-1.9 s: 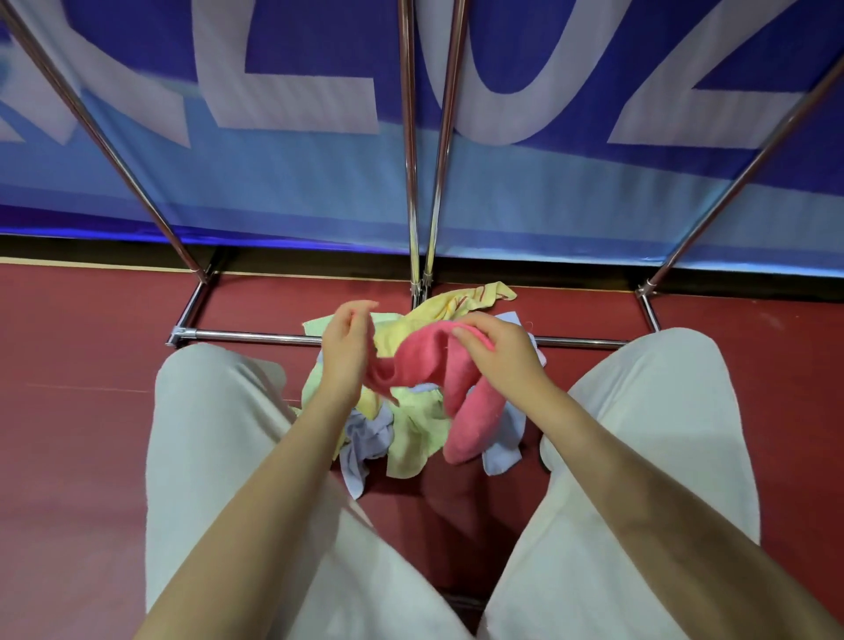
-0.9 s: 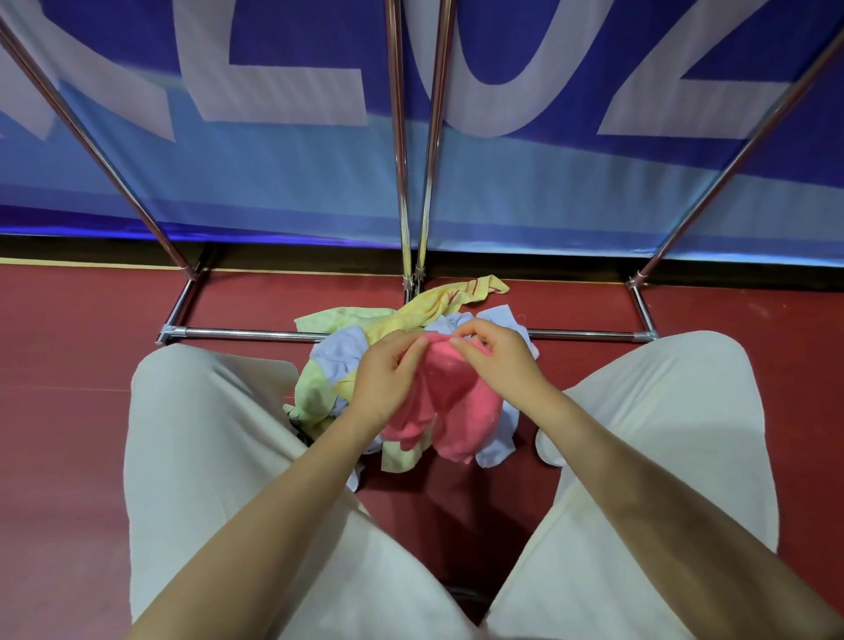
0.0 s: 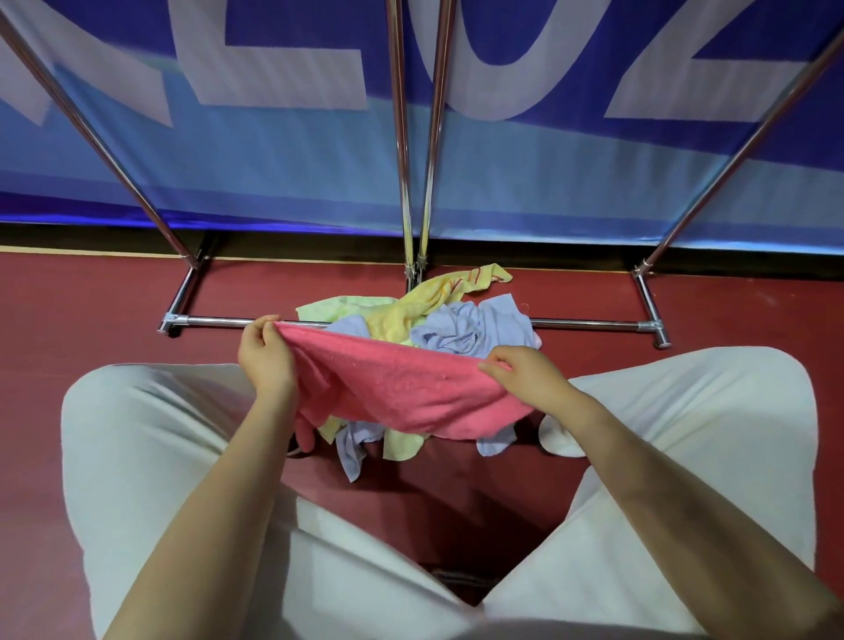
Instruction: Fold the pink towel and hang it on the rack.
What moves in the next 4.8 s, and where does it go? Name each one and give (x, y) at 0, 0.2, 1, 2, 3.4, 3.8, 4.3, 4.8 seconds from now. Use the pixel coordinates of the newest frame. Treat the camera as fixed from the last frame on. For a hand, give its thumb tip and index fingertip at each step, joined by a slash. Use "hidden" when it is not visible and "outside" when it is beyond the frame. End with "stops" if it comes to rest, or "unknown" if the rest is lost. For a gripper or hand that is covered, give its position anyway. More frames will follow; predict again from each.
pink towel: (402, 385) (408, 377) (404, 385) (401, 363) (428, 365) (433, 353) (421, 372) (430, 368)
left hand: (267, 330)/(280, 319) (294, 334)/(305, 335) (373, 307)/(371, 325) (380, 308)/(386, 303) (382, 317)/(396, 322) (383, 314)/(393, 320) (405, 313)/(418, 316) (411, 314)/(429, 310)
right hand: (481, 362)/(499, 379) (500, 345)/(496, 358) (425, 336)/(423, 340) (418, 302)/(431, 314) (476, 307)/(471, 311) (489, 299)/(487, 304) (452, 313)/(452, 319) (434, 299)/(430, 296)

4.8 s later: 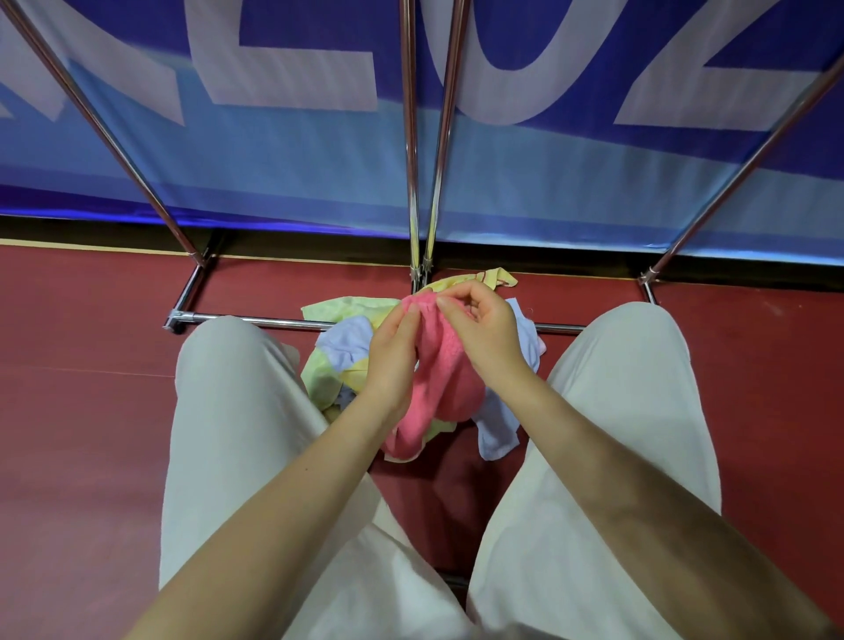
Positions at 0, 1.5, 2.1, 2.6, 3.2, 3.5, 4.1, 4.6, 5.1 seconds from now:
pink towel: (435, 369) (421, 360) (410, 367) (384, 356) (366, 385) (363, 351) (371, 368) (374, 357) (412, 341)
left hand: (418, 314)/(436, 311) (395, 293)/(412, 297) (391, 318)/(404, 321) (328, 285)/(345, 283) (256, 287)/(263, 278) (258, 280)/(267, 271) (283, 279)/(292, 266) (260, 280)/(266, 272) (276, 297)/(285, 293)
right hand: (441, 300)/(438, 298) (420, 325)/(429, 331) (432, 357)/(455, 363) (433, 380)/(457, 388) (450, 388)/(469, 395) (474, 356)/(484, 338) (483, 377)/(492, 376) (492, 344)/(496, 343) (526, 298)/(528, 299)

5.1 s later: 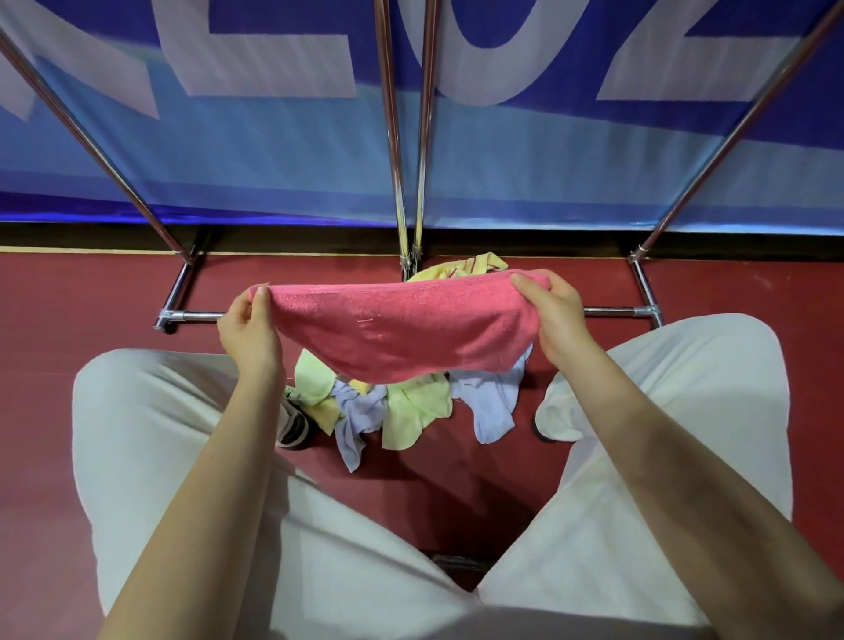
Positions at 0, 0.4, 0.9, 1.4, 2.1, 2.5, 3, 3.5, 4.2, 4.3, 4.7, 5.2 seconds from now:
pink towel: (400, 327) (427, 338) (436, 335) (418, 345) (420, 349) (421, 355) (411, 344) (424, 368) (393, 336) (391, 338) (410, 369) (419, 356)
left hand: (260, 289)/(269, 285) (290, 284)/(301, 281) (296, 288)/(310, 296) (301, 293)/(309, 307) (404, 301)/(420, 307) (397, 297)/(405, 280) (386, 296)/(395, 282) (407, 309)/(420, 300) (360, 285)/(370, 273) (354, 281)/(363, 271) (386, 297)/(398, 288) (364, 294)/(378, 286)
right hand: (511, 279)/(513, 280) (534, 270)/(542, 275) (544, 267)/(548, 286) (512, 297)/(508, 306) (435, 299)/(436, 285) (440, 298)/(420, 291) (418, 302)/(412, 300) (421, 302)/(414, 297) (413, 339)/(418, 332) (416, 337)/(427, 336) (451, 328)/(448, 316) (460, 319)/(474, 326)

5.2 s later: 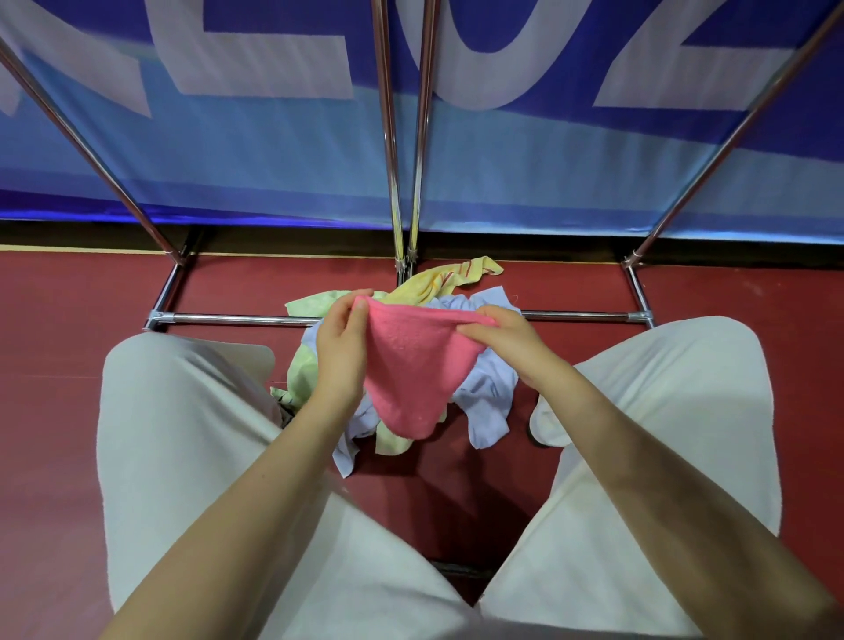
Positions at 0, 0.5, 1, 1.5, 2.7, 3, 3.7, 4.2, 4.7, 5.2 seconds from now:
pink towel: (415, 363) (430, 362) (424, 348) (429, 368) (414, 356) (420, 351) (411, 344) (375, 333) (342, 321) (358, 324)
left hand: (360, 300)/(374, 292) (362, 295)/(369, 289) (376, 308)/(382, 303) (404, 303)/(419, 293) (380, 295)/(398, 282) (414, 296)/(414, 278) (388, 296)/(397, 278) (355, 273)/(354, 256) (295, 255)/(294, 237) (243, 266)/(241, 251)
right hand: (457, 325)/(471, 333) (467, 293)/(468, 290) (458, 299)/(472, 313) (442, 290)/(460, 316) (413, 302)/(414, 300) (429, 291)/(427, 290) (429, 298)/(425, 297) (390, 323)/(387, 319) (353, 347)/(358, 338) (385, 304)/(381, 315)

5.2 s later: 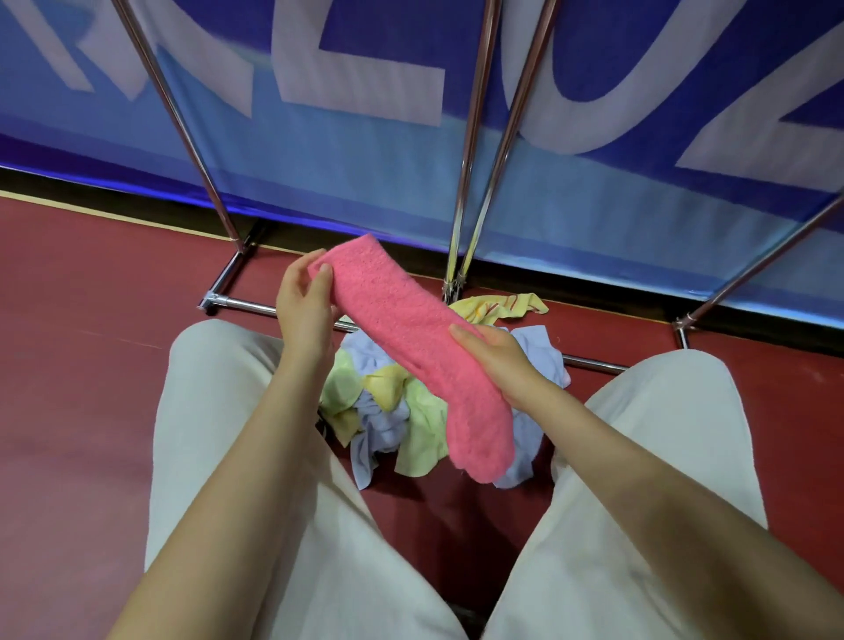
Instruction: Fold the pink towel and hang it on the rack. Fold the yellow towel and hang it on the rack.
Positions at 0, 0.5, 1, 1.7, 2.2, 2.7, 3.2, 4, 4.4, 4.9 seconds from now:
pink towel: (422, 343) (479, 91) outside outside outside outside outside hidden hidden hidden
yellow towel with red stripes: (471, 310) (471, 310) (471, 310) (471, 310) (471, 310) (471, 310) (471, 310) (471, 310) (471, 310) (434, 253)
left hand: (324, 269)/(325, 255) (327, 76)/(322, 55) outside outside outside outside outside (415, 331)/(425, 338) (389, 367)/(380, 366) (392, 363)/(399, 369)
right hand: (449, 328)/(441, 338) (490, 27)/(490, 57) outside outside outside outside outside (503, 373)/(494, 379) (455, 388)/(451, 391) (429, 376)/(426, 380)

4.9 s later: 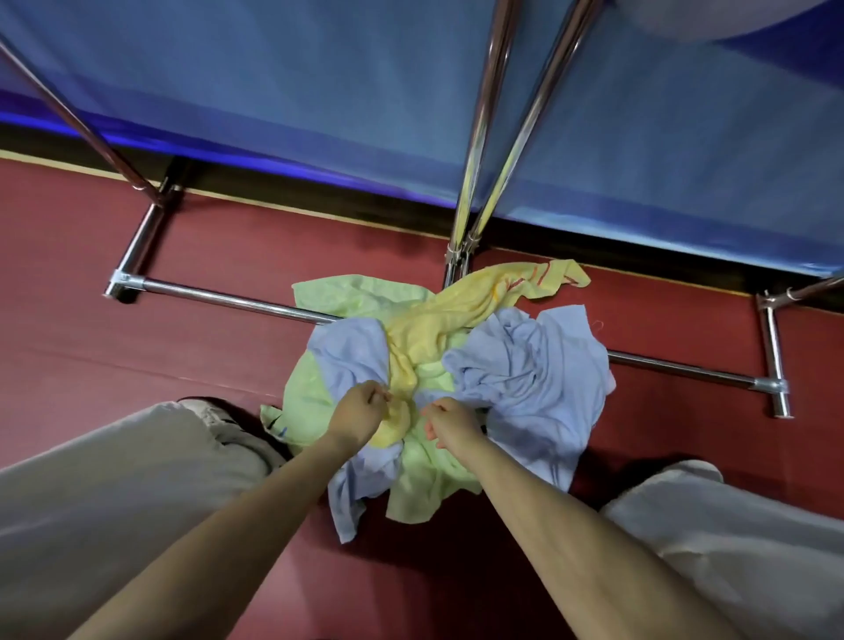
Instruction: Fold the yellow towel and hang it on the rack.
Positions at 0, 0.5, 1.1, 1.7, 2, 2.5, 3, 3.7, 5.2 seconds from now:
yellow towel with red stripes: (433, 325) (407, 325) (449, 397) outside outside outside outside outside outside
left hand: (374, 396)/(384, 405) (353, 411)/(349, 397) (383, 367)/(388, 354) (547, 557)/(585, 578) (551, 564)/(582, 529) (504, 527)/(529, 570) (399, 538)/(422, 559) (533, 540)/(568, 543) outside
right hand: (427, 413)/(422, 422) (401, 408)/(411, 402) (479, 364)/(481, 361) (651, 615)/(615, 594) outside (660, 588)/(650, 576) (594, 552)/(589, 587) (596, 630)/outside outside

